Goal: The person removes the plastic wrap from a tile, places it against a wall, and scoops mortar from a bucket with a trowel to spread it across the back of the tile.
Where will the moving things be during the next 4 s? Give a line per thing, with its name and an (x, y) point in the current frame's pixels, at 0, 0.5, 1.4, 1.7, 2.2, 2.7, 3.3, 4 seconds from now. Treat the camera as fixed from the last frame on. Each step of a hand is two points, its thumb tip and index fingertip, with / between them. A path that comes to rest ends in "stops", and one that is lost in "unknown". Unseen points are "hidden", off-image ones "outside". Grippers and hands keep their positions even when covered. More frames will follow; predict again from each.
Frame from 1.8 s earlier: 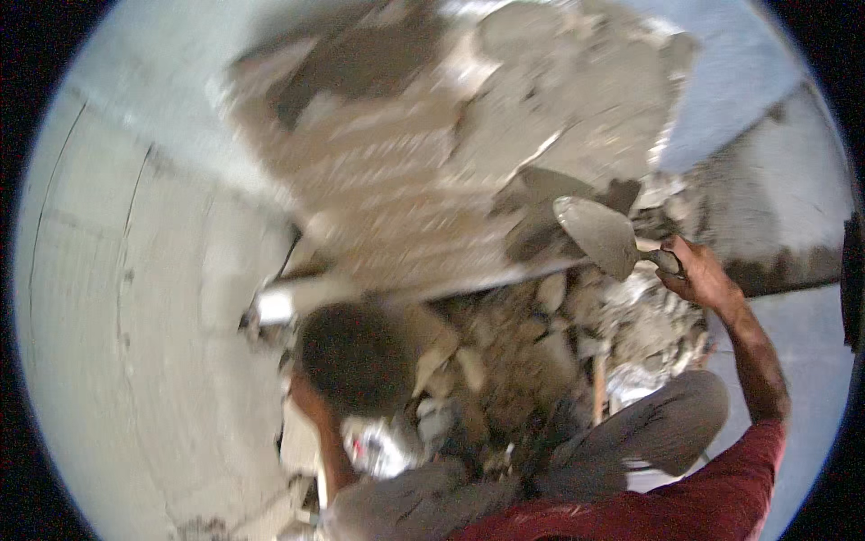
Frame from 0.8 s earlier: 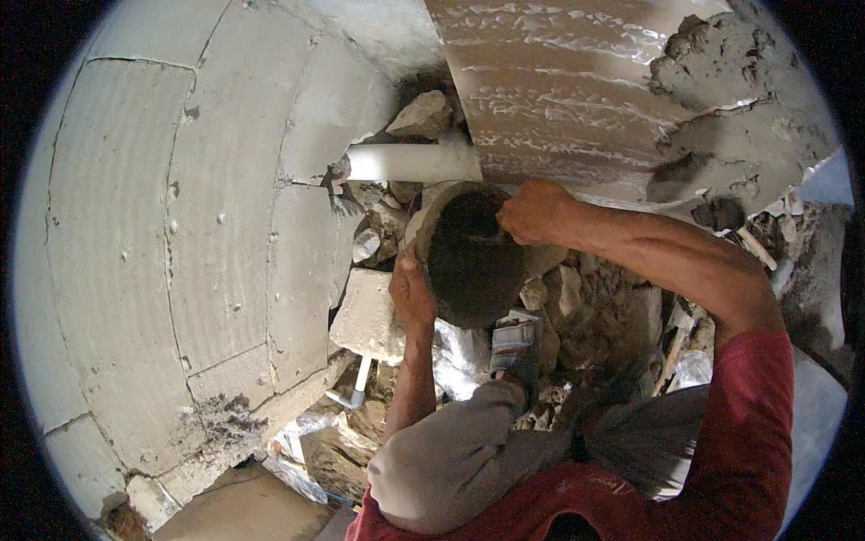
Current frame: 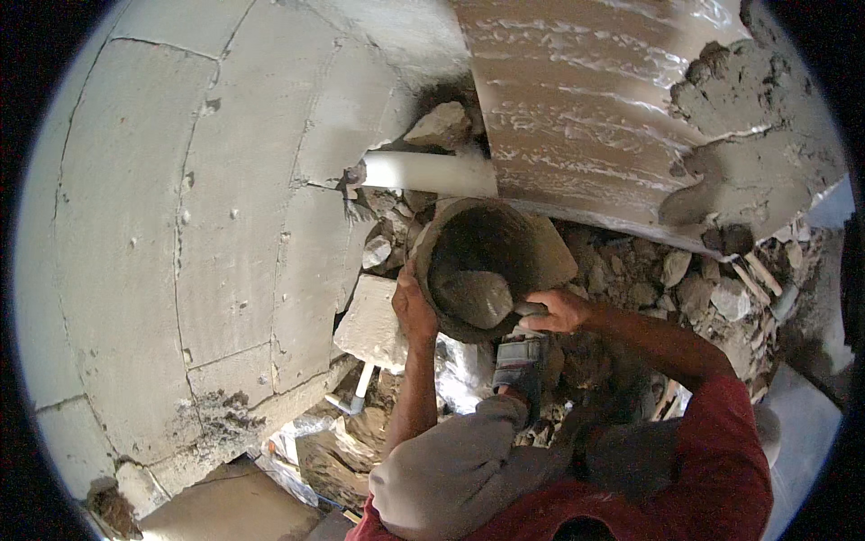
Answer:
pointed trowel with wooden handle: (492, 302) (543, 226) (593, 98) (619, 169) outside (729, 43) outside outside
black mortar bucket: (476, 268) (460, 279) (465, 259) (463, 255) stops
left hand: (401, 273)/(415, 256) (392, 260)/(408, 253) (396, 252)/(410, 250) stops
right hand: (528, 329)/(523, 309) (603, 270)/(600, 230) (605, 159)/(618, 169) (620, 224)/(636, 224) (720, 51)/(742, 30) (784, 112)/(803, 124) (518, 24)/(554, 36) outside

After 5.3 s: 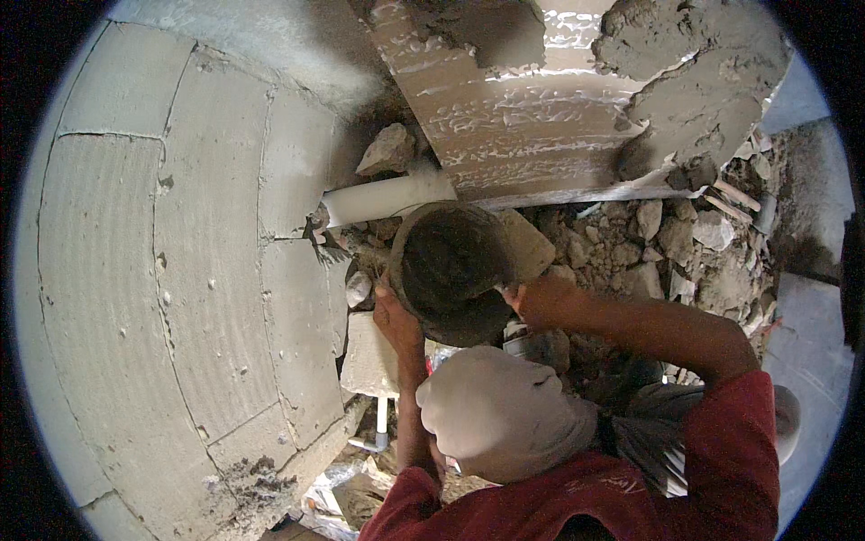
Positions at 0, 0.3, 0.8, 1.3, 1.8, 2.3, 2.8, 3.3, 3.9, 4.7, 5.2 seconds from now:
pointed trowel with wooden handle: (480, 280) (463, 238) (487, 224) (492, 290) (494, 299) (480, 293) (558, 269) (570, 270) (511, 264) (503, 265) (644, 98)
black mortar bucket: (451, 272) (463, 266) (473, 256) (480, 257) (465, 259) (436, 251) (433, 251) (439, 254) (462, 258) stops
left hand: (378, 285)/(396, 264) (393, 273)/(409, 262) (420, 241)/(425, 238) (444, 233)/(442, 227) (405, 245)/(413, 244) (369, 250)/(370, 248) (345, 251)/(371, 248) (357, 252)/(380, 247) (397, 250)/(408, 246) (386, 255)/(398, 251) (381, 250)/(394, 269)
right hand: (532, 311)/(521, 293) (506, 269)/(508, 259) (547, 267)/(529, 239) (530, 287)/(535, 279) (522, 324)/(516, 305) (535, 330)/(529, 302) (611, 303)/(607, 276) (616, 289)/(611, 276) (561, 261)/(551, 251) (539, 300)/(543, 272) (691, 149)/(698, 116)

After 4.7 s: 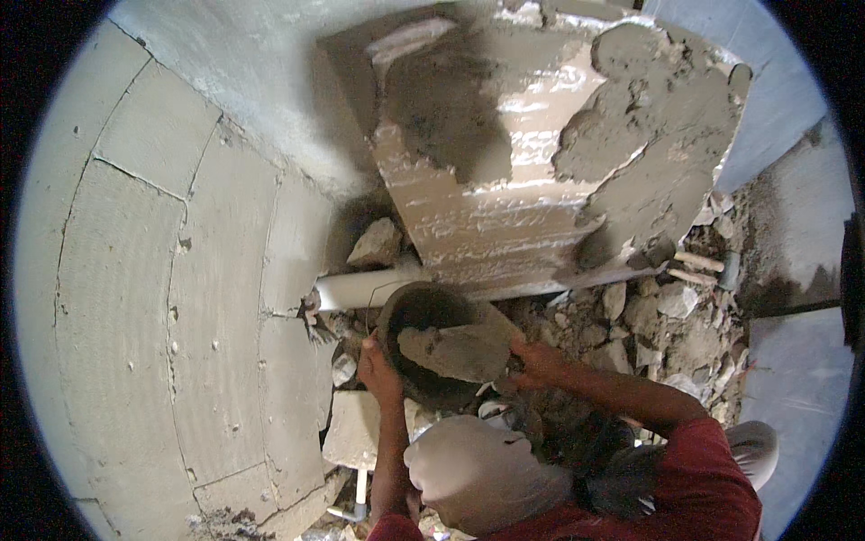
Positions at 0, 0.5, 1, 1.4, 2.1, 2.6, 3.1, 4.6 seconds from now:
pointed trowel with wooden handle: (473, 353) (586, 201) (579, 61) (594, 22) (460, 197) (403, 248) (485, 316) (481, 326)
black mortar bucket: (431, 345) (430, 344) (429, 342) (428, 343) (422, 344) (424, 346) (424, 343) (406, 343)
left hand: (369, 343)/(379, 339) (365, 338)/(375, 355) (364, 336)/(375, 351) (365, 339)/(374, 354) (363, 332)/(376, 347) (361, 336)/(373, 352) (358, 332)/(375, 344) (347, 355)/(363, 353)
right hand: (506, 382)/(510, 358) (627, 238)/(633, 208) (644, 79)/(641, 50) (687, 15)/outside (506, 256)/(517, 235) (435, 273)/(447, 255) (540, 334)/(537, 308) (539, 350)/(519, 323)

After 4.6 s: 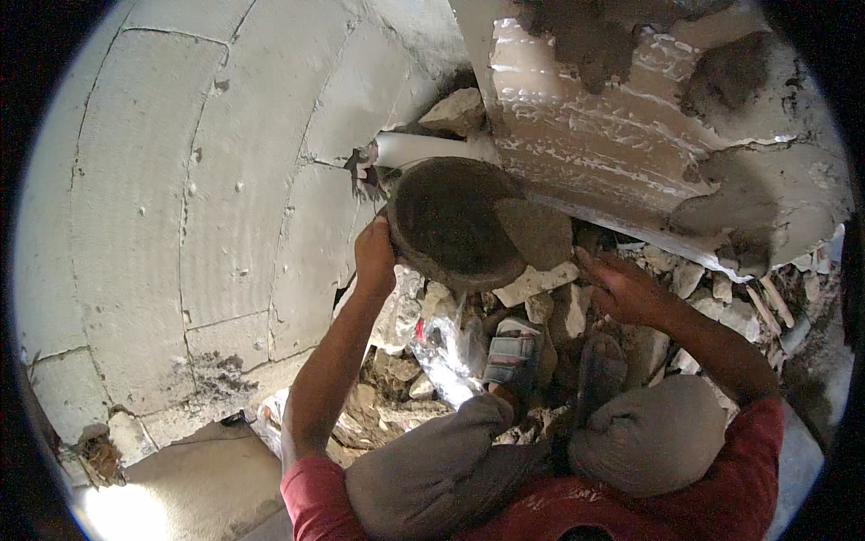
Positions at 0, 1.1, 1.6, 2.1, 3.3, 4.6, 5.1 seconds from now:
pointed trowel with wooden handle: (543, 237) (558, 221) (531, 286) (561, 246) (541, 247) (574, 291) (510, 250)
black mortar bucket: (456, 223) (466, 232) (472, 231) (494, 240) (464, 245) (461, 224) (473, 219)
left hand: (386, 217)/(405, 220) (397, 201)/(415, 207) (406, 196)/(420, 200) (463, 213)/(463, 216) (395, 221)/(402, 224) (389, 206)/(397, 207) (394, 203)/(395, 205)
right hand: (593, 294)/(586, 253) (615, 263)/(599, 227) (571, 308)/(568, 290) (573, 286)/(571, 259) (584, 300)/(576, 281) (596, 336)/(606, 305) (584, 298)/(574, 267)

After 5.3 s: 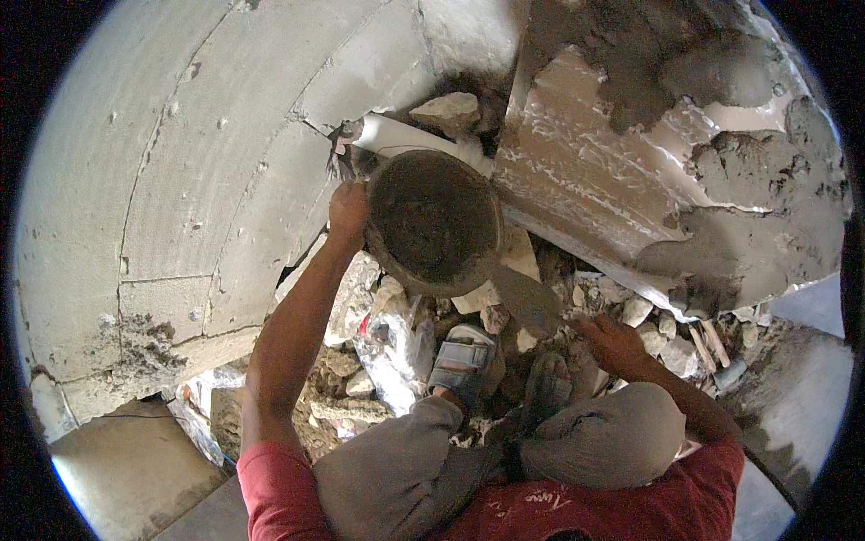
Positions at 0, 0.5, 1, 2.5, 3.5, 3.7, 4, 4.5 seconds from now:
pointed trowel with wooden handle: (537, 306) (536, 264) (479, 317) (589, 227) (453, 257) (470, 281) (466, 225) (472, 261)
black mortar bucket: (432, 223) (458, 244) (446, 239) (461, 239) (465, 250) (468, 253) (469, 252) (475, 257)
left hand: (365, 188)/(365, 191) (412, 190)/(409, 185) (392, 183)/(390, 189) (402, 188)/(407, 196) (417, 206)/(419, 205) (425, 204)/(427, 200) (424, 206)/(420, 206) (432, 212)/(433, 206)
right hand: (592, 345)/(576, 315) (578, 284)/(581, 275) (521, 347)/(511, 353) (604, 299)/(618, 271) (485, 311)/(480, 281) (503, 311)/(499, 285) (495, 280)/(502, 264) (485, 300)/(479, 275)

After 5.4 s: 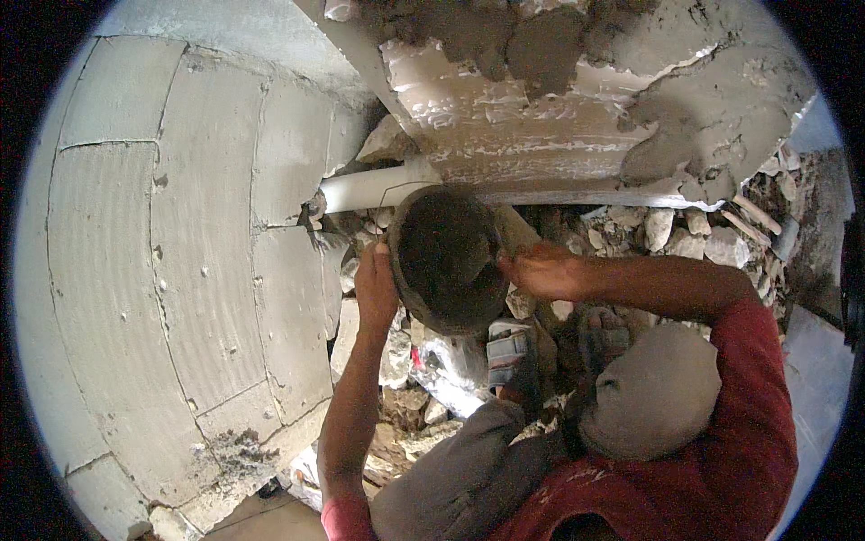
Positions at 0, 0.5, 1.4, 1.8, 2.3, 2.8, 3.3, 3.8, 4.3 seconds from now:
pointed trowel with wooden handle: (476, 260) (489, 267) (493, 228) (493, 258) (475, 282) (525, 208) (513, 107) (570, 84) (689, 128)
black mortar bucket: (447, 260) (459, 258) (459, 264) (459, 267) (442, 265) (427, 263) (428, 259) (433, 256) (424, 260)
left hand: (385, 242)/(394, 240) (408, 245)/(408, 235) (413, 250)/(416, 241) (410, 258)/(411, 243) (367, 271)/(376, 259) (350, 264)/(364, 261) (355, 257)/(369, 254) (367, 254)/(375, 247) (356, 258)/(366, 249)
right hand: (497, 256)/(491, 239) (521, 279)/(523, 273) (526, 233)/(531, 228) (546, 269)/(520, 249) (524, 315)/(513, 274) (567, 256)/(571, 227) (584, 153)/(588, 119) (632, 154)/(637, 121) (744, 183)/(750, 165)

